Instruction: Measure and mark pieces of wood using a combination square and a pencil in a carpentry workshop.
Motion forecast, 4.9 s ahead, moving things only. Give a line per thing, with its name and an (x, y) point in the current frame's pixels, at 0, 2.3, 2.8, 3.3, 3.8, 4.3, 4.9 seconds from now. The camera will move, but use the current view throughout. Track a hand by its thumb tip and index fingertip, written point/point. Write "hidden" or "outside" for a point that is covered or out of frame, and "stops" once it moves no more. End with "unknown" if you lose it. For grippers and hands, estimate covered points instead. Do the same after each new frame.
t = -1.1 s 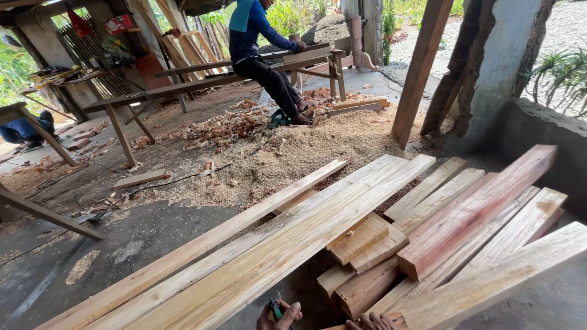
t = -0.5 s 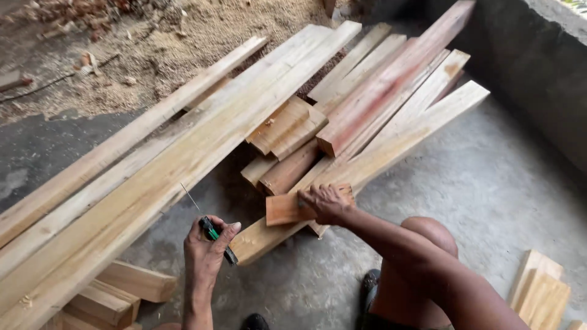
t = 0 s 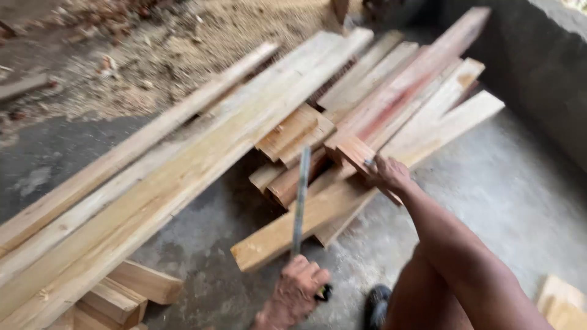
combination square: (299, 240) (41, 274) stops
reddish board with a jagged end: (369, 167) hidden hidden hidden (367, 179) stops
yellowish wood block with a pale edge: hidden outside (180, 329) (166, 319) (114, 293) (208, 241) (205, 240)
orange-brown wood block: hidden outside outside outside outside (141, 253) (187, 229)
blue pen: hidden hidden hidden hidden (268, 239) (269, 222) (281, 216)
left hand: (319, 286)/(322, 279) outside outside/(175, 319) outside/(157, 309) (127, 297)/(123, 257) (189, 243)/(212, 220) (177, 233)/(205, 210)

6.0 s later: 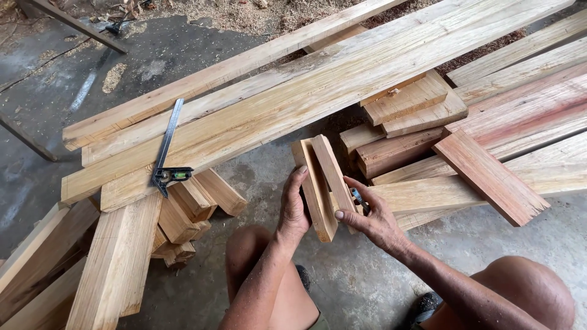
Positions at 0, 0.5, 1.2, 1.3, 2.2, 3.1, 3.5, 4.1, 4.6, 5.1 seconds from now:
yellowish wood block with a pale edge: (312, 192) (316, 177) (294, 186) (306, 187) (306, 184) (300, 189) (299, 191) (320, 191) (309, 192) (305, 192)
orange-brown wood block: (334, 182) (327, 193) hidden hidden (332, 176) (360, 176) (383, 174) (386, 178) (361, 174) (358, 172)
blue pen: (356, 196) (349, 203) (347, 209) (342, 202) (346, 202) (357, 203) (390, 191) (355, 204) (369, 240) (369, 238)
left hand: (301, 170)/(311, 162) (324, 179)/(321, 162) (295, 179)/(309, 166) (304, 180)/(310, 165) (308, 177)/(315, 165) (304, 172)/(316, 164) (302, 174)/(313, 166) (324, 174)/(320, 159) (271, 171)/(320, 165) (268, 171)/(312, 159)
right hand: (337, 215)/(346, 179) (329, 225)/(341, 183) (329, 239)/(344, 180) (326, 232)/(341, 179) (332, 223)/(342, 178) (343, 216)/(346, 184) (392, 181)/(374, 177) (338, 222)/(344, 188) (393, 195)/(355, 193) (388, 198)/(357, 198)

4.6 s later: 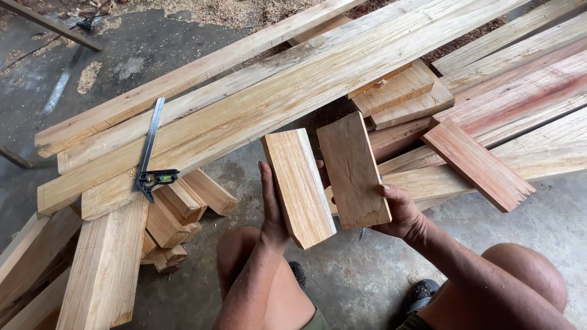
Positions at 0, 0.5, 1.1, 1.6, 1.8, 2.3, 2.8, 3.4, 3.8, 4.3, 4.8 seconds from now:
yellowish wood block with a pale edge: (299, 188) (296, 188) (294, 187) (292, 188) (297, 188) (291, 198) (290, 200) (308, 200) (312, 203) (311, 201) (304, 196)
orange-brown wood block: (353, 171) (350, 170) (346, 169) (339, 171) (337, 173) (365, 169) (360, 180) (331, 188) (325, 195) (326, 194) (322, 189)
blue pen: (362, 233) (362, 231) (379, 175) (380, 175) (366, 182) (378, 181) (376, 193) (352, 195) (338, 199) stops
left hand: (259, 168)/(309, 159) (256, 168)/(301, 153) (263, 177)/(280, 156) (254, 178)/(276, 158) (261, 177)/(275, 159) (258, 194)/(306, 168) (271, 204)/(301, 170) (296, 177)/(308, 163) (309, 178)/(314, 163) (315, 181)/(313, 159) (310, 187)/(306, 165)
right hand: (385, 187)/(346, 186) (380, 190)/(348, 191) (378, 178)/(348, 183) (362, 176)/(351, 164) (354, 187)/(354, 166) (369, 189)/(352, 169) (365, 209)/(356, 167) (334, 212)/(338, 173) (325, 217)/(332, 181) (321, 223)/(330, 180) (322, 227)/(331, 178)

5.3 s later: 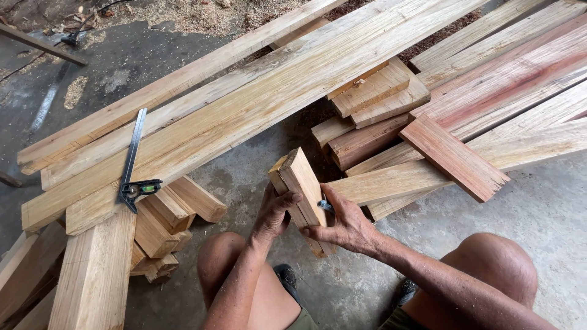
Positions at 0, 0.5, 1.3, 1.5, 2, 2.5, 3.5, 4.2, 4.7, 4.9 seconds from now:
yellowish wood block with a pale edge: (291, 202) (289, 202) (289, 193) (291, 185) (296, 183) (295, 181) (316, 202) (343, 180) (349, 174) (348, 173)
orange-brown wood block: (307, 196) (303, 191) (297, 183) (299, 173) (301, 171) (302, 170) (329, 205) (343, 190) (352, 184) (351, 183)
blue pen: (324, 204) (367, 181) (345, 193) (304, 219) (298, 208) (312, 217) (351, 199) (361, 187) (374, 173) (373, 173)
left hand: (297, 196)/(296, 172) (287, 186)/(288, 168) (282, 167)/(270, 159) (278, 160)/(261, 166) (271, 160)/(271, 162) (273, 159)/(267, 166) (328, 189)/(325, 168) (337, 208)/(341, 177) (335, 198)/(328, 178) (335, 199)/(327, 178)
right hand: (308, 233)/(313, 186) (382, 158)/(351, 172) (336, 199)/(330, 192) (313, 242)/(300, 232) (310, 234)/(298, 222) (304, 223)/(297, 209) (339, 218)/(340, 186) (359, 198)/(352, 170) (368, 187)/(364, 162) (368, 187)/(363, 162)

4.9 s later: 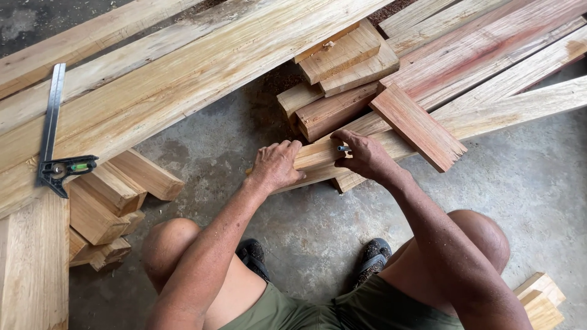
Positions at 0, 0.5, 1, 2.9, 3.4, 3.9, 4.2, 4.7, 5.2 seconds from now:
yellowish wood block with a pale edge: (314, 148) (305, 146) (306, 144) hidden (336, 149) stops
orange-brown wood block: (316, 158) (308, 158) (309, 156) hidden (336, 161) stops
blue pen: (343, 148) (342, 144) (342, 140) hidden (423, 140) (414, 160) (395, 163) (347, 173) (365, 170)
pale cream wood block: hidden hidden hidden outside (226, 207) (308, 161) (297, 152) (299, 147) (243, 153)
left hand: (302, 176)/(293, 154) (288, 181)/(290, 153) (290, 181)/(291, 150) outside (212, 273)/(224, 234) (276, 149)/(322, 149) (263, 152)/(308, 140) (276, 152)/(301, 143) (239, 148)/(275, 135)
right hand: (338, 164)/(333, 136) (332, 166)/(333, 132) (332, 164)/(333, 137) (262, 174)/(263, 166) (388, 131)/(390, 121) (450, 141)/(390, 145) (390, 155)/(377, 151) (336, 177)/(332, 163) (356, 170)/(352, 156)

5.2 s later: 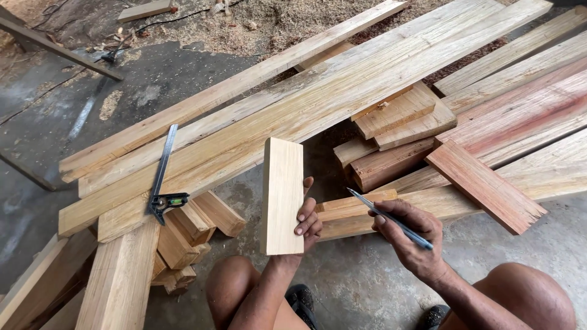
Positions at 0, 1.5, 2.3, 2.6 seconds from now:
blue pen: (390, 219) (416, 192) (419, 189) (423, 190)
pale cream wood block: (283, 196) (328, 199) (349, 210) (311, 192)
left hand: (280, 192)/(311, 183) (306, 192)/(311, 183) (334, 223)/(330, 200) (299, 205)/(294, 187)
right hand: (381, 219)/(378, 206) (403, 188)/(402, 167) (410, 192)/(408, 163) (405, 185)/(407, 167)

